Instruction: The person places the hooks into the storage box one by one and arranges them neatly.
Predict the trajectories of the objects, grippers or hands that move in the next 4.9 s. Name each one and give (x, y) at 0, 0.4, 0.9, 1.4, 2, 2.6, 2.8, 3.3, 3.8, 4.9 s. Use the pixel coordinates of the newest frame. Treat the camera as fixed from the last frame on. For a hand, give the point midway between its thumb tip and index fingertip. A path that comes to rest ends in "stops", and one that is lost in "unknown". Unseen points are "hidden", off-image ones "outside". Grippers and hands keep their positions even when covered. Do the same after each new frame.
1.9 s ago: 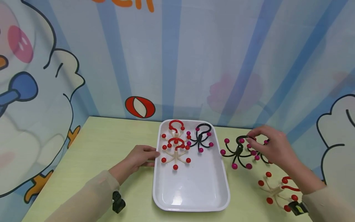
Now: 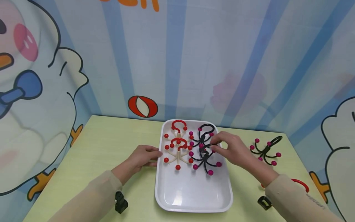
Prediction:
black multi-prong hook with magenta balls: (266, 150) (266, 150) (266, 150) (266, 150) (266, 150) (266, 150) (266, 150) (266, 150) (266, 150) (275, 152)
right hand: (208, 144) (207, 145) (208, 145) (221, 141) (246, 135) (260, 133) (263, 133) (267, 134) (268, 136) (267, 140)

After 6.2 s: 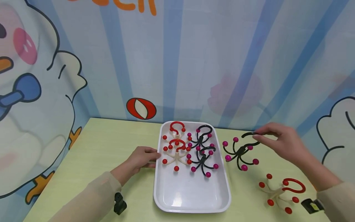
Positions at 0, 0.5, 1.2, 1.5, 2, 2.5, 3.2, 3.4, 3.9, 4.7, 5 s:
black multi-prong hook with magenta balls: (241, 151) (226, 156) (202, 172) (191, 176) (182, 179) (179, 182) stops
right hand: (247, 134) (232, 138) (206, 154) (194, 159) (185, 163) (180, 167) (179, 170) (178, 170) (177, 170) (201, 163) (220, 158)

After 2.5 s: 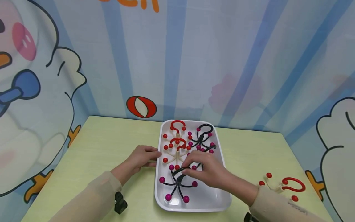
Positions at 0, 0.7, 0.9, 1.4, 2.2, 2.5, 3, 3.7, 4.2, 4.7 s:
right hand: (181, 166) (180, 169) (179, 169) (178, 169) (202, 162) (221, 158) (249, 152) (269, 159) (281, 168) (285, 177)

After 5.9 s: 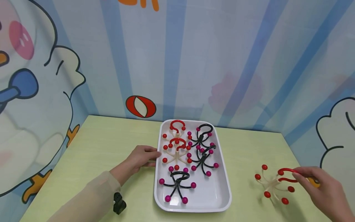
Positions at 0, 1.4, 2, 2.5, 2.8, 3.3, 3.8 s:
beige multi-prong hook with red top and balls: (274, 183) (225, 172) (210, 179) (206, 182) stops
right hand: (285, 168) (234, 153) (216, 161) (210, 166) (208, 168) (209, 169) (209, 170)

